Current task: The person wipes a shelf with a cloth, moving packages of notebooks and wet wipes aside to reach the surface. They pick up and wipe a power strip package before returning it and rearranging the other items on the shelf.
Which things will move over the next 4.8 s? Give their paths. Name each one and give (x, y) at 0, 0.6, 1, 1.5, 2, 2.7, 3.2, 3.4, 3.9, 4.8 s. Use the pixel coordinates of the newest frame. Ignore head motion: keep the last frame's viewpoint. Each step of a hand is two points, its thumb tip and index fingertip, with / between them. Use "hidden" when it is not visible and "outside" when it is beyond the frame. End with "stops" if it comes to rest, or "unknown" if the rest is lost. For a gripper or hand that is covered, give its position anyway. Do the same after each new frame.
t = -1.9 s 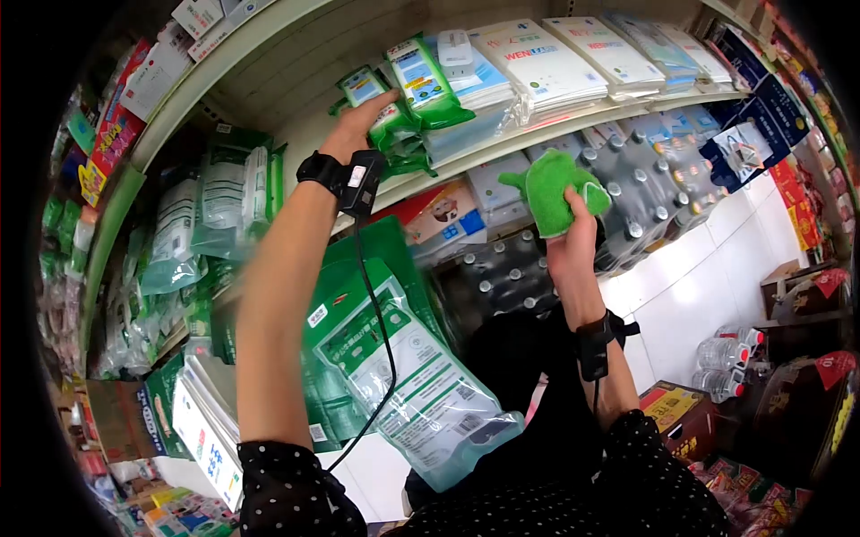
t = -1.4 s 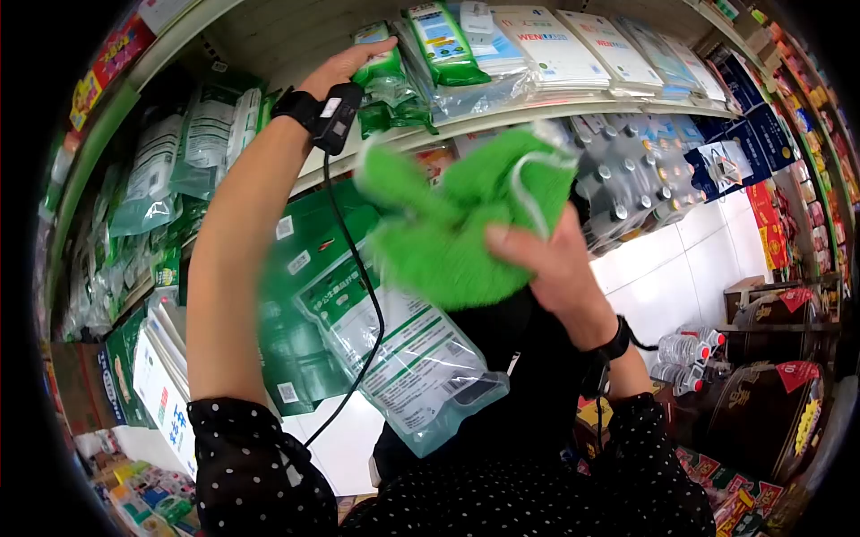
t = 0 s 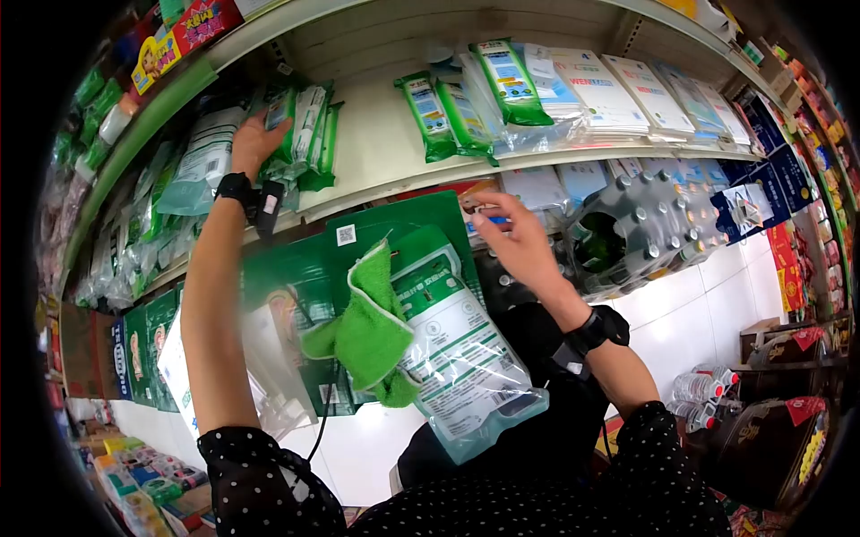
pair of green wet wipes packs: (445, 117) (445, 117) (447, 112) (405, 105) (260, 119) (253, 149) stops
stack of white notebooks in plastic wrap: (235, 369) (235, 369) (235, 369) (235, 369) (235, 369) (235, 369) (235, 369) (235, 369) (217, 401) (218, 391)
left hand: (288, 123)/(268, 113) (460, 101)/(424, 96) (465, 120)/(405, 102) (408, 90)/(405, 102) (256, 101)/(258, 113) (228, 126)/(227, 120) (135, 348)/(139, 281) (146, 369)/(132, 339) (174, 402)/(188, 378) (188, 389)/(208, 370)
right hand: (474, 222)/(477, 200) (484, 178)/(489, 159) (486, 181)/(490, 165) (492, 191)/(485, 184) (496, 208)/(485, 204) (500, 227)/(488, 222) (396, 365)/(372, 342) (353, 424)/(333, 380) (259, 406)/(264, 390) (228, 398)/(243, 369)

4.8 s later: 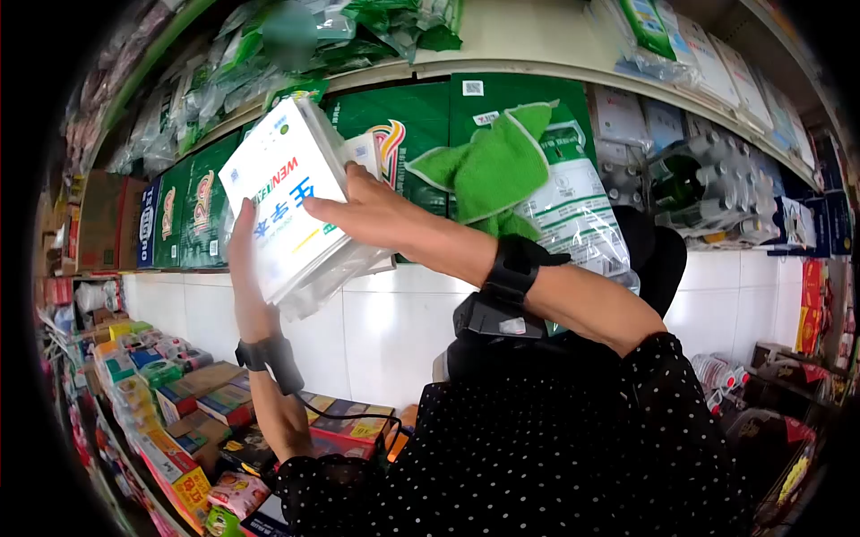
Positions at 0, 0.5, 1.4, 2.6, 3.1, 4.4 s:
stack of white notebooks in plastic wrap: (296, 201) (310, 202) (311, 196) (320, 202) (326, 207) (344, 219)
left hand: (249, 201)/(278, 188) (251, 206)/(280, 196) (246, 216)/(284, 196) (249, 209)/(287, 192) (255, 205)/(290, 196) (270, 209)/(304, 201)
right hand: (313, 204)/(333, 184) (327, 216)/(357, 193) (320, 260)/(368, 196) (327, 308)/(374, 216) (332, 340)/(379, 242) (392, 324)/(412, 275)

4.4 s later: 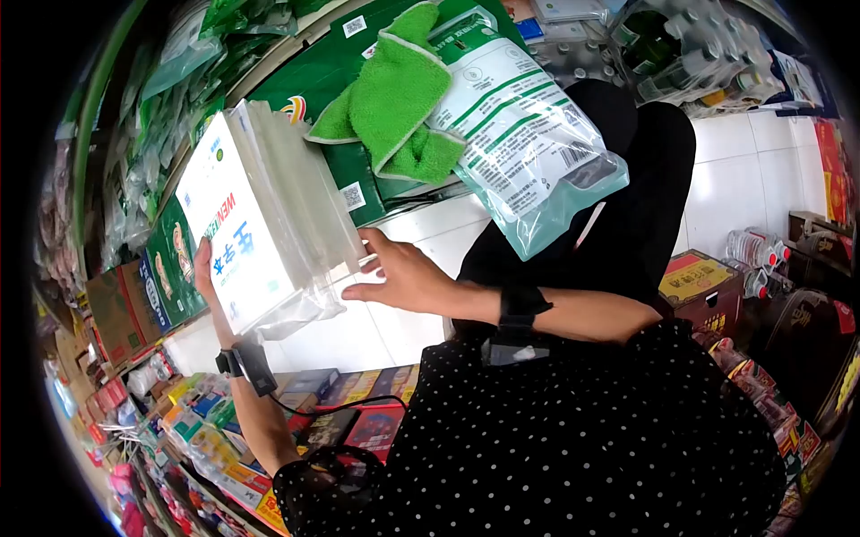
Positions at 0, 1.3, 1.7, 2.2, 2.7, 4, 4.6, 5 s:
stack of white notebooks in plastic wrap: (262, 219) (256, 209) (264, 225) (263, 232) (255, 263) outside outside outside
left hand: (203, 243)/(233, 218) (201, 232)/(226, 211) (212, 253)/(237, 235) (208, 277)/(242, 254) (221, 303)/(244, 272) outside outside outside
right hand: (347, 300)/(357, 240) (334, 280)/(368, 263) (351, 257)/(382, 270) (303, 261)/(338, 235) (301, 326)/(357, 276) outside outside outside

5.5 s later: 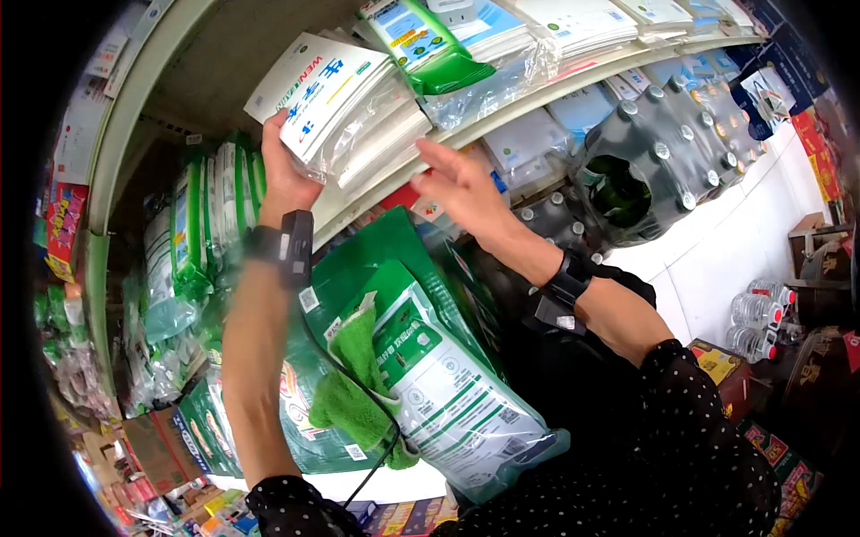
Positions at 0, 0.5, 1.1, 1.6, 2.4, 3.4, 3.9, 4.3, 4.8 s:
stack of white notebooks in plastic wrap: (336, 110) (335, 112) (336, 115) (337, 114) (334, 107) (349, 93) (348, 93) (357, 98) (357, 98)
left hand: (288, 111)/(317, 100) (281, 108)/(312, 100) (281, 114)/(311, 103) (295, 109)/(325, 123) (244, 117)/(292, 105) (292, 81)/(327, 83) (303, 76)/(297, 81) (277, 102)/(279, 97) (309, 438)/(289, 399)
right hand: (412, 185)/(416, 146) (425, 168)/(420, 142) (427, 174)/(417, 169) (451, 139)/(423, 132) (434, 177)/(417, 148) (440, 162)/(423, 141) (440, 163)/(422, 145) (445, 157)/(428, 143) (488, 159)/(459, 155)

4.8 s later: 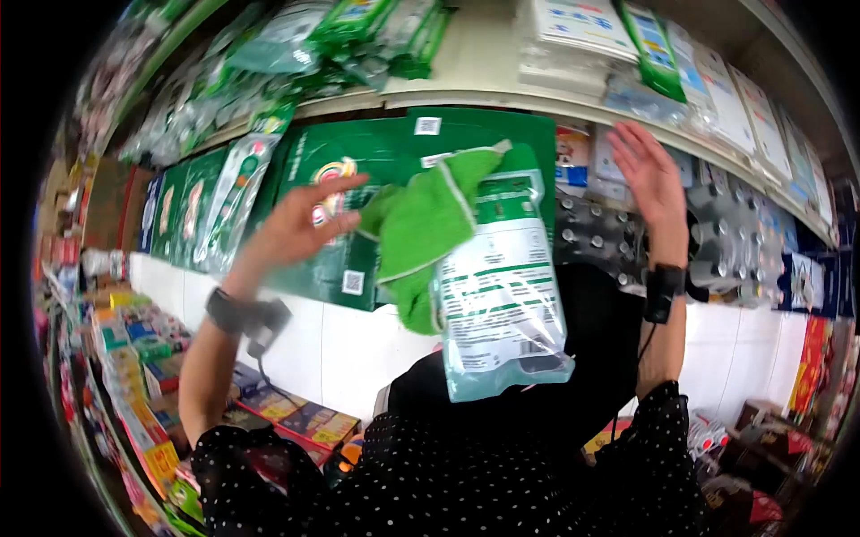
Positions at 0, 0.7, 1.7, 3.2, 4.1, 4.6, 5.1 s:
green cleaning cloth: (422, 228) (408, 204) (327, 192) stops
green power strip package: (501, 275) (501, 275) (497, 268) (462, 249) (459, 232) (454, 219) (448, 221)
left hand: (355, 224)/(365, 177) (380, 210)/(398, 169) (311, 225)/(286, 192) (428, 271)/(435, 245) (426, 285)/(427, 250) (377, 276)/(374, 240) (324, 268)/(301, 221)
right hand: (648, 137)/(627, 122) (579, 275)/(570, 250) (505, 285)/(505, 280) (487, 278)/(483, 255) (487, 252)/(488, 230) (614, 263)/(608, 242) (696, 306)/(689, 288)

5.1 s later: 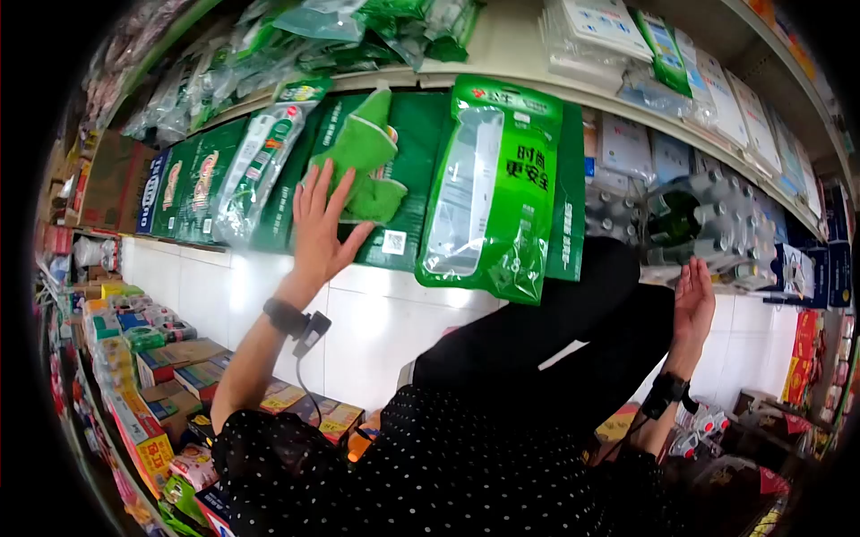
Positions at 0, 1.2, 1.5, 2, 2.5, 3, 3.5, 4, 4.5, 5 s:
green cleaning cloth: (360, 158) (360, 158) (360, 158) (360, 158) (360, 158) (360, 158) (360, 158) (360, 158) (360, 158) (382, 152)
left hand: (368, 223)/(351, 173) (383, 217)/(383, 174) (383, 218)/(382, 177) (386, 223)/(386, 178) (384, 231)/(392, 188) (366, 232)/(385, 192) (358, 243)/(376, 203) (356, 235)/(374, 199) (344, 232)/(362, 204) (350, 184)/(373, 137)
right hand: (706, 270)/(698, 256) (634, 253)/(629, 249) (632, 249)/(624, 248) (644, 261)/(637, 256) (653, 309)/(649, 302) (666, 261)/(659, 254) (654, 220)/(647, 213) (661, 191)/(654, 179) (482, 129)/(479, 121) (560, 114)/(552, 106)

